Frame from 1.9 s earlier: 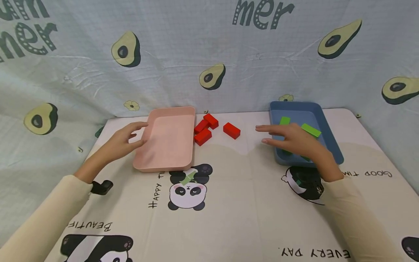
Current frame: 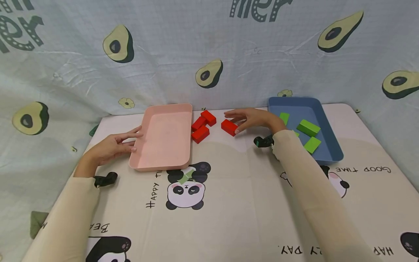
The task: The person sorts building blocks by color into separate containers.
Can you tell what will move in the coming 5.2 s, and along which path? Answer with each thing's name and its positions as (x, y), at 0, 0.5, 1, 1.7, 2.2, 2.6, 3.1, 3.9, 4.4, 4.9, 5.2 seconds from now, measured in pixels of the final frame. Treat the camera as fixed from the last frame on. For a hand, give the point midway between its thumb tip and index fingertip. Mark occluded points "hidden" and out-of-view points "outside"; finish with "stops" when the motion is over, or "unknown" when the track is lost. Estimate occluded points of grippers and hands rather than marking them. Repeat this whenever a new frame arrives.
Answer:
red rectangular block: (229, 127) (229, 127) (230, 128) (227, 127) (227, 127) (226, 126) (226, 126) (224, 121) (222, 121) (218, 123) (219, 125)
right hand: (227, 124) (225, 127) (227, 129) (221, 128) (223, 127) (222, 126) (223, 127) (220, 122) (217, 123) (212, 125) (214, 127)

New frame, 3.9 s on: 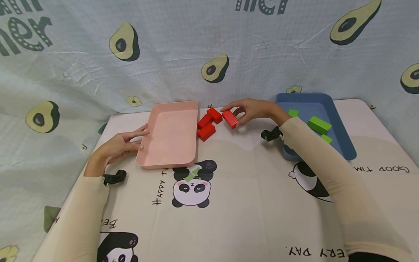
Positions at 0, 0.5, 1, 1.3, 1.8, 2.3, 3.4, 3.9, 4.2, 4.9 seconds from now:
red rectangular block: (230, 119) (228, 119) (224, 121) (225, 123) (222, 126) (220, 128) (215, 129) (211, 129) (210, 129) (206, 129)
right hand: (226, 119) (223, 121) (218, 123) (220, 124) (217, 128) (215, 130) (209, 131) (206, 132) (204, 132) (201, 132)

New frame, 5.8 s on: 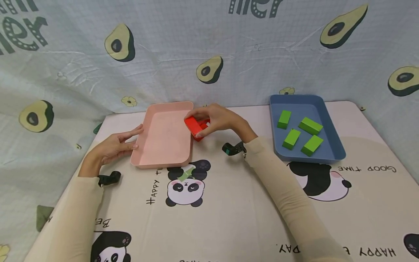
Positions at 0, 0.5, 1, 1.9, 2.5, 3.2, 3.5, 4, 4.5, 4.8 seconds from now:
red rectangular block: (193, 127) (187, 125) (183, 128) (176, 131) (170, 134) (169, 140) (168, 141) (166, 144) (172, 152) (172, 152)
right hand: (188, 128) (181, 126) (178, 129) (170, 132) (165, 135) (163, 141) (162, 142) (159, 145) (158, 142) (162, 138)

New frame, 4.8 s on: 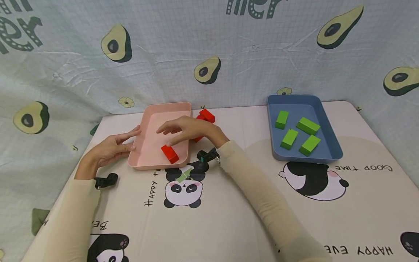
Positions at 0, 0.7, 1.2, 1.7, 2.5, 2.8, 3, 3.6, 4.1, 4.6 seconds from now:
red rectangular block: (198, 138) (198, 138) (198, 138) (196, 133) (200, 135) (204, 139) (204, 139) (206, 138) (209, 134) (206, 133)
right hand: (160, 139) (196, 129) (203, 130) (199, 131) (199, 135) (201, 139) (199, 140) (200, 139) (202, 135) (200, 134)

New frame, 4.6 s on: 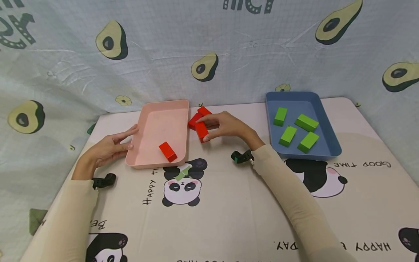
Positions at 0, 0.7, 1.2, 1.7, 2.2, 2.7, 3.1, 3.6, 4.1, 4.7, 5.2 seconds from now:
red rectangular block: (202, 132) (201, 136) (201, 136) (199, 136) (198, 137) (198, 136) (195, 135) stops
right hand: (198, 132) (197, 136) (196, 136) (194, 136) (193, 136) (193, 135) stops

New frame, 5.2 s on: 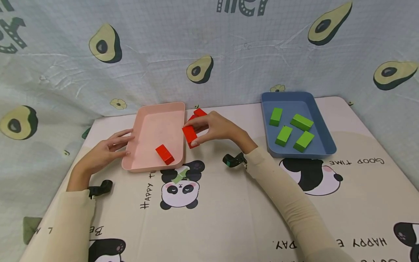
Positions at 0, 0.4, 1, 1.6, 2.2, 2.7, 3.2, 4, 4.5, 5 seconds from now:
red rectangular block: (191, 136) (189, 136) (186, 136) (184, 137) (186, 135) (183, 136) (180, 136) (176, 136) (175, 136) (173, 135)
right hand: (186, 136) (184, 136) (181, 137) (179, 137) (181, 136) (178, 137) (175, 138) (172, 138) (170, 138) (168, 137)

